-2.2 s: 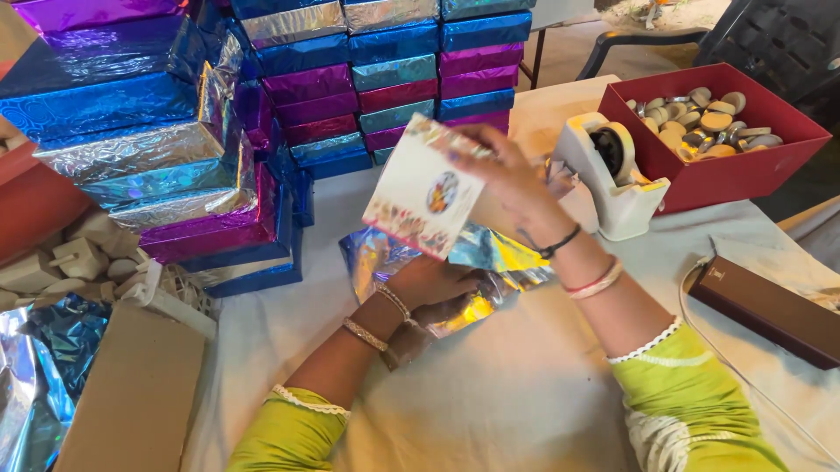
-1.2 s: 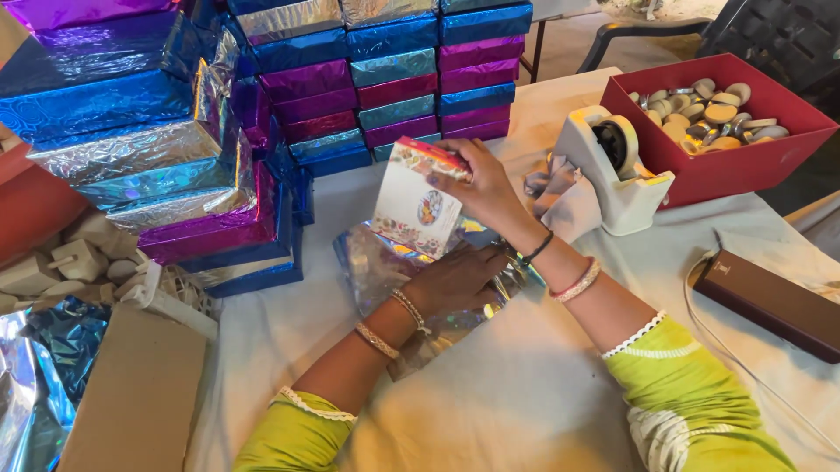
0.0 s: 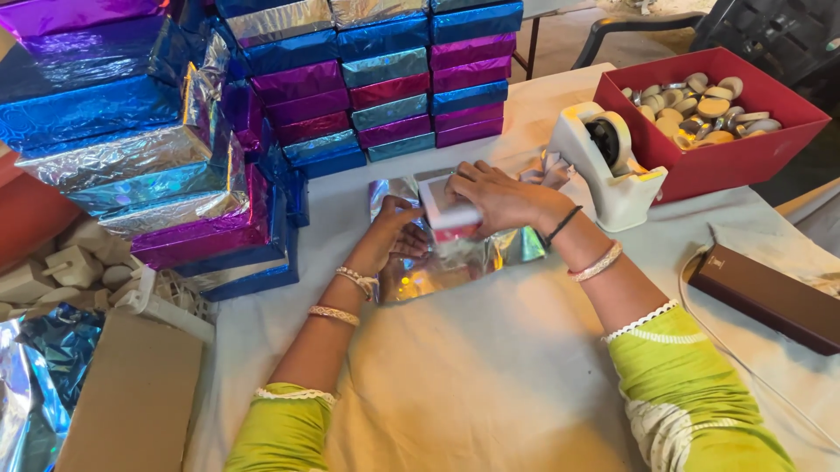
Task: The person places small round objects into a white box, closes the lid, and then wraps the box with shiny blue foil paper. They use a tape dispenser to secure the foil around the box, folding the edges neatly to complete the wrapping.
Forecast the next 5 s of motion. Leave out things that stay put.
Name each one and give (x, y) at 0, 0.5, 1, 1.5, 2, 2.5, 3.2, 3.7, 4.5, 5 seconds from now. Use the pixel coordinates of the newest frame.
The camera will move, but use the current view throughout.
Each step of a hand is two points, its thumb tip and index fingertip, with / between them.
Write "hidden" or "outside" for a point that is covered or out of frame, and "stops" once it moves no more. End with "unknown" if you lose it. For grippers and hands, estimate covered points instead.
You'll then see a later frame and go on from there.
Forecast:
small white printed box: (450, 206) (463, 213) (455, 217) (450, 216) (455, 217) (462, 217) (462, 217) (462, 217) (462, 217) (425, 232)
shiny blue and silver foil sheet: (453, 243) (460, 230) (461, 231) (462, 229) (464, 224) (462, 228) (464, 228) (464, 226) (445, 240) (444, 238)
left hand: (418, 208)/(412, 208) (443, 229)/(423, 204) (436, 231)/(417, 188) (429, 234)/(418, 210) (432, 235)/(423, 207) (437, 236)/(424, 206) (386, 222)/(393, 207) (394, 221)/(386, 188) (396, 214)/(400, 192) (411, 254)/(404, 200)
right hand: (476, 239)/(457, 201) (498, 203)/(498, 193) (506, 229)/(491, 195) (538, 174)/(530, 171) (526, 159)/(535, 151) (490, 187)/(485, 183) (518, 219)/(496, 191) (524, 160)/(522, 154) (483, 206)/(489, 171) (493, 194)/(490, 165)

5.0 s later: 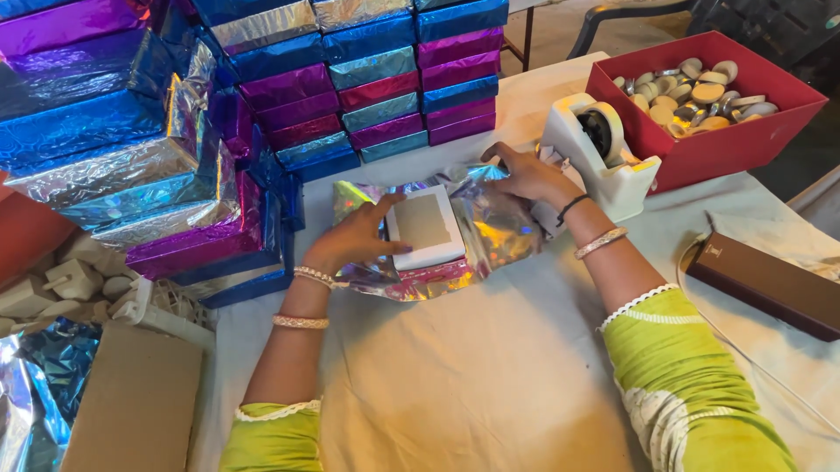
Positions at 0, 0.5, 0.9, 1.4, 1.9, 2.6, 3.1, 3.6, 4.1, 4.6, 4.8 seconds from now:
small white printed box: (424, 228) (429, 228) (431, 227) (425, 232) (426, 237) (426, 234) (421, 234) (419, 220) (430, 212) stops
shiny blue and silver foil sheet: (444, 233) (448, 230) (451, 230) (423, 240) (421, 232) (414, 232) (414, 223) (429, 213) stops
left hand: (409, 251)/(401, 197) (413, 255)/(404, 203) (415, 255)/(406, 204) (413, 253)/(403, 199) (408, 252)/(413, 190) (403, 224)/(411, 196) (389, 219)/(408, 203) (397, 231)/(406, 201) (399, 223)/(405, 203) (412, 226)/(419, 174) (396, 218)/(405, 194)
right hand: (491, 187)/(487, 158) (496, 178)/(486, 169) (482, 165)/(486, 170) (432, 199)/(439, 198) (438, 225)/(415, 204) (408, 253)/(413, 204) (403, 272)/(386, 245) (424, 246)/(407, 240) (461, 222)/(426, 194) (462, 202)/(427, 193) (466, 201)/(429, 192)

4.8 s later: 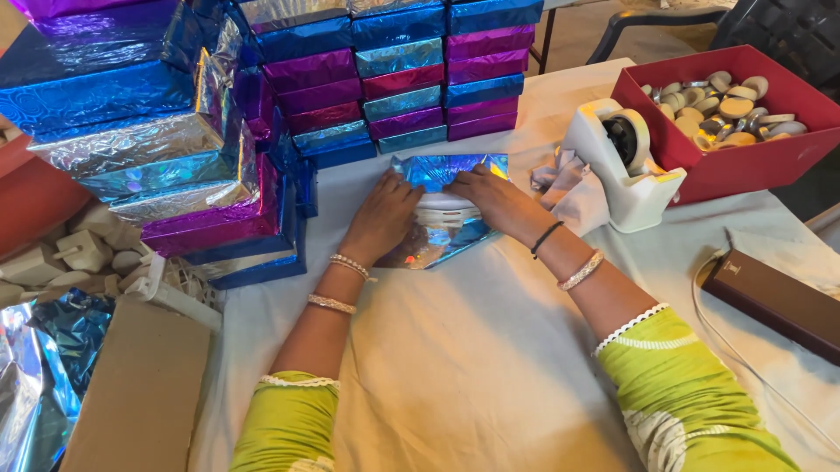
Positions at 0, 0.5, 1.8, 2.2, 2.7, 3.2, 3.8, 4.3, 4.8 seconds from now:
small white printed box: (444, 207) (450, 207) (455, 198) stops
shiny blue and silver foil sheet: (442, 212) (446, 210) (451, 196) (451, 199) (451, 197) (452, 197) (451, 206) stops
piece of clear tape: hidden hidden hidden hidden hidden (657, 140) (667, 176) stops
left hand: (409, 214)/(421, 190) (428, 213)/(440, 190) (425, 213)/(437, 191) (420, 213)/(438, 192) (424, 218)/(438, 191) (423, 216)/(439, 190) (418, 199)/(438, 190) (419, 201)/(439, 189) (418, 206)/(441, 186)
right hand: (480, 202)/(445, 190) (470, 202)/(445, 196) (485, 200)/(472, 184) (576, 131)/(587, 128) (657, 159)/(666, 157) (669, 143)/(668, 145) (667, 179)/(672, 175) (667, 178)/(666, 178) (666, 179)/(666, 179)

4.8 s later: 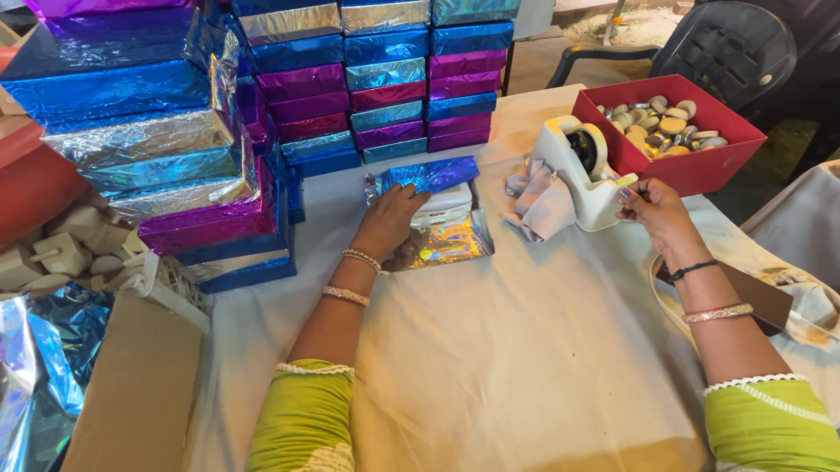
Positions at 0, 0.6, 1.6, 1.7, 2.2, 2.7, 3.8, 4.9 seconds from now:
right hand: (625, 192)/(624, 192) (620, 189)/(623, 191) (437, 189)/(442, 189) (434, 189)/(440, 189) (432, 192)/(436, 180) (444, 184)/(452, 191) (431, 196)/(434, 192) (445, 200)/(437, 199)

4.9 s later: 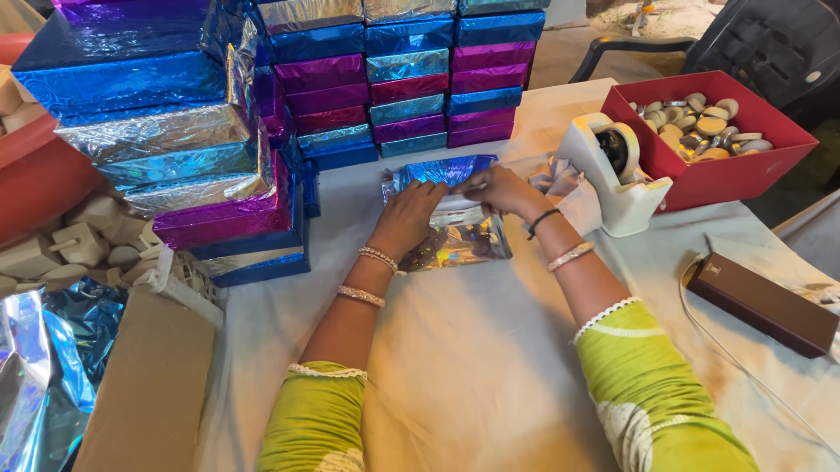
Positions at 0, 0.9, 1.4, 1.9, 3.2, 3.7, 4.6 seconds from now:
left hand: (424, 212)/(443, 188) (432, 215)/(442, 184) (435, 213)/(439, 193) (438, 187)/(438, 184) (437, 191)/(441, 189) (423, 186)/(431, 180) (439, 185)/(435, 183)
right hand: (466, 195)/(457, 193) (487, 186)/(477, 177) (448, 191)/(451, 173) (446, 198)/(452, 179) (455, 187)/(450, 188) (462, 214)/(461, 195) (460, 207)/(454, 194)

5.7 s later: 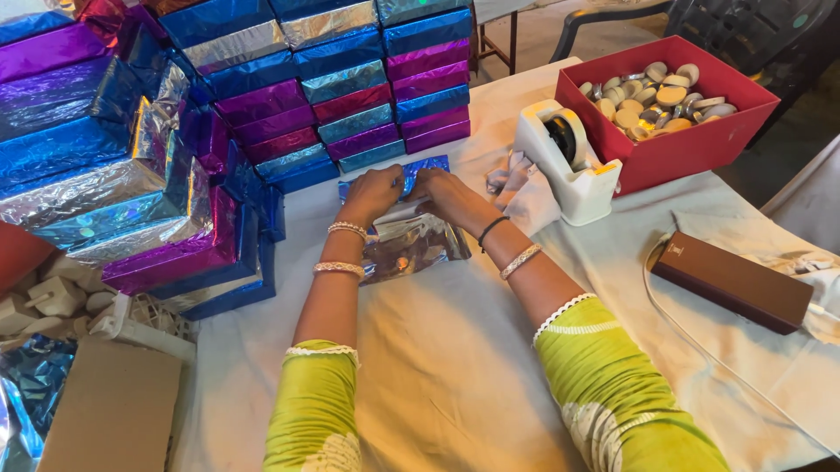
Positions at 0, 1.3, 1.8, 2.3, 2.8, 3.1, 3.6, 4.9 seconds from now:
shiny blue and silver foil sheet: (408, 223) (405, 224) (407, 224) (408, 223) (415, 224) (410, 225) (403, 220) (409, 198)
left hand: (402, 186)/(399, 182) (404, 196)/(405, 189) (401, 199)/(391, 181) (392, 204)/(394, 193) (389, 219)/(401, 202) (390, 219)/(401, 201) (399, 216)/(403, 198) (410, 219)/(406, 197)
right hand: (423, 212)/(410, 202) (420, 211)/(410, 193) (420, 213)/(406, 194) (419, 215)/(405, 199) (462, 209)/(461, 186) (432, 221)/(429, 203) (444, 239)/(445, 224) (455, 228)/(444, 218)

